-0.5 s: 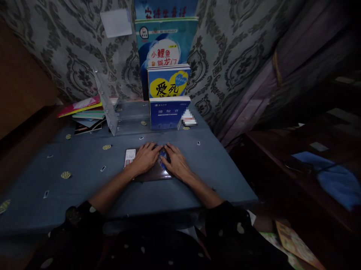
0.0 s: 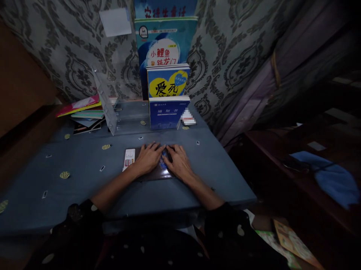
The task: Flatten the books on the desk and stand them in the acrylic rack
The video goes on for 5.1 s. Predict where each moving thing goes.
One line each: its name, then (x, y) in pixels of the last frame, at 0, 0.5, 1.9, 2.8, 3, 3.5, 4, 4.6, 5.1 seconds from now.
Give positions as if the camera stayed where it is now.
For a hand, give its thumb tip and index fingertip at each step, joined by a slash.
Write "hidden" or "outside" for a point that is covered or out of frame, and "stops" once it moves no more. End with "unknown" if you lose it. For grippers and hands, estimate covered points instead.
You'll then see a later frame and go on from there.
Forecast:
left hand: (160, 154)/(165, 147) (162, 153)/(167, 146) (158, 147)/(158, 141) (159, 149)/(164, 144) (161, 151)/(166, 145) (160, 149)/(166, 144) (161, 149)/(164, 142) (162, 148)/(166, 142) (154, 147)/(160, 142)
right hand: (164, 155)/(164, 147) (168, 154)/(164, 142) (177, 162)/(172, 156) (174, 167)/(169, 157) (174, 166)/(168, 156) (169, 156)/(164, 149) (169, 152)/(163, 137) (167, 153)/(164, 136) (158, 153)/(156, 144)

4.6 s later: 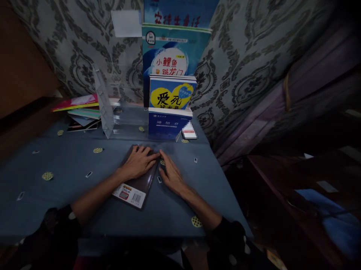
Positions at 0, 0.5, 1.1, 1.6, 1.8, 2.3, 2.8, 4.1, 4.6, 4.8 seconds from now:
blue-purple paperback with gold title: (137, 175) (135, 175) (136, 174) (135, 175) (135, 175) (135, 174) (134, 178) (134, 188) (129, 210) (125, 215)
left hand: (155, 160)/(161, 154) (148, 158)/(154, 153) (150, 160)/(156, 153) (146, 159)/(145, 148) (146, 159)/(145, 148) (146, 158)/(145, 147) (140, 159)/(134, 154) (148, 206)/(158, 185) (142, 238)/(155, 209) (137, 235)/(151, 208)
right hand: (160, 167)/(159, 148) (150, 165)/(150, 155) (152, 167)/(155, 155) (147, 165)/(148, 153) (147, 167)/(149, 154) (142, 193)/(143, 173) (151, 205)/(145, 195) (155, 215)/(156, 196) (153, 233)/(147, 221) (149, 237)/(144, 225)

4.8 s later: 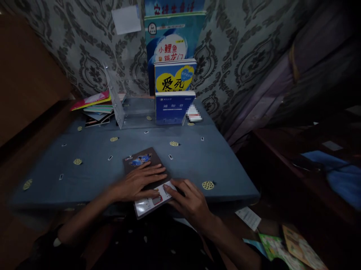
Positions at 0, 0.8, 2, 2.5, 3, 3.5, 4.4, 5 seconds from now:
blue-purple paperback with gold title: (147, 181) (158, 142) (158, 153) stops
left hand: (160, 193)/(168, 176) (137, 139)/(134, 133) (142, 150)/(144, 142) (143, 150)/(144, 142) (146, 151)/(144, 142) (159, 151)/(158, 140) (179, 172)/(189, 166) (159, 152)/(161, 142)
right hand: (169, 195)/(164, 187) (181, 149)/(180, 156) (146, 154)/(140, 144) (156, 153)/(157, 141) (166, 150)/(166, 140) (169, 146)/(166, 138) (176, 140)/(170, 138) (170, 147)/(169, 139)

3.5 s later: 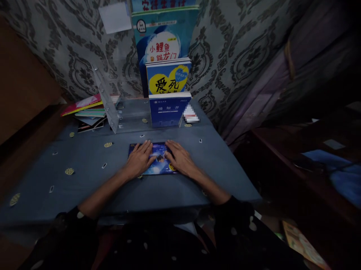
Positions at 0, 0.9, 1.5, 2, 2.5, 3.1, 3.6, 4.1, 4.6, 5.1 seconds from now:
left hand: (155, 156)/(154, 145) (176, 179)/(186, 172) (155, 158)/(157, 147) (133, 173)/(134, 153) (134, 152)/(138, 146) (138, 153)/(141, 146) (140, 152)/(140, 144) (141, 151)/(142, 142) (146, 163)/(148, 151) (149, 185)/(154, 167)
right hand: (165, 151)/(162, 142) (172, 144)/(166, 141) (166, 152)/(165, 143) (163, 155)/(164, 143) (169, 171)/(170, 162) (132, 151)/(132, 143) (153, 146)/(152, 138) stops

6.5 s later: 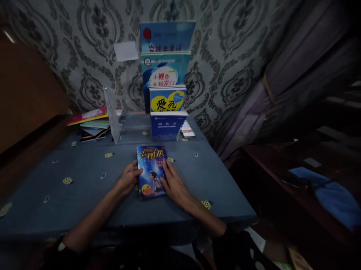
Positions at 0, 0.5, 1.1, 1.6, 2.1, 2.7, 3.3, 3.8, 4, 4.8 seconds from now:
blue-purple paperback with gold title: (153, 171) (161, 166) (165, 136) (169, 111) (170, 120) (168, 121) (168, 125) stops
left hand: (147, 169)/(145, 162) (153, 162)/(153, 152) (155, 138)/(152, 135) (154, 117)/(154, 115) (156, 124)/(156, 123) (154, 125)/(154, 123) (153, 130)/(154, 130) (154, 128)/(152, 127) (154, 128)/(153, 128) (151, 131)/(152, 130)
right hand: (160, 178)/(161, 161) (169, 167)/(169, 159) (175, 141)/(177, 132) (180, 118)/(181, 108) (179, 124)/(180, 121) (177, 125)/(178, 122) (177, 129)/(178, 126) (179, 130)/(179, 121) (179, 131)/(176, 122) (177, 134)/(177, 123)

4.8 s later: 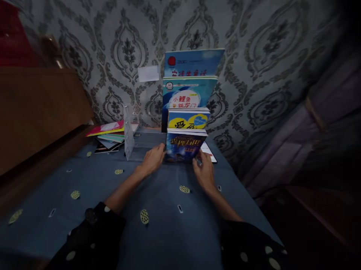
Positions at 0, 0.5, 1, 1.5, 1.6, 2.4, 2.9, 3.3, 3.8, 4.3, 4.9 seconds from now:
pink notebook: (107, 127) (105, 128) (111, 126) (99, 126) (98, 128) (133, 206) (153, 210) (155, 211) stops
left hand: (164, 152)/(166, 151) (110, 131)/(110, 128) (113, 132)/(115, 128) (104, 128)/(106, 125) (97, 132)/(101, 127) (110, 217)/(126, 214) (127, 220)/(145, 216) (137, 192)/(142, 181) (140, 187)/(144, 179) (142, 185)/(146, 181) (148, 184)/(153, 177)
right hand: (194, 158)/(195, 146) (166, 180)/(164, 168) (157, 186)/(154, 179) (156, 185)/(153, 181) (155, 186)/(152, 181) (156, 187)/(151, 184) (159, 192)/(154, 184) (158, 191)/(153, 183) (157, 191)/(152, 181) stops

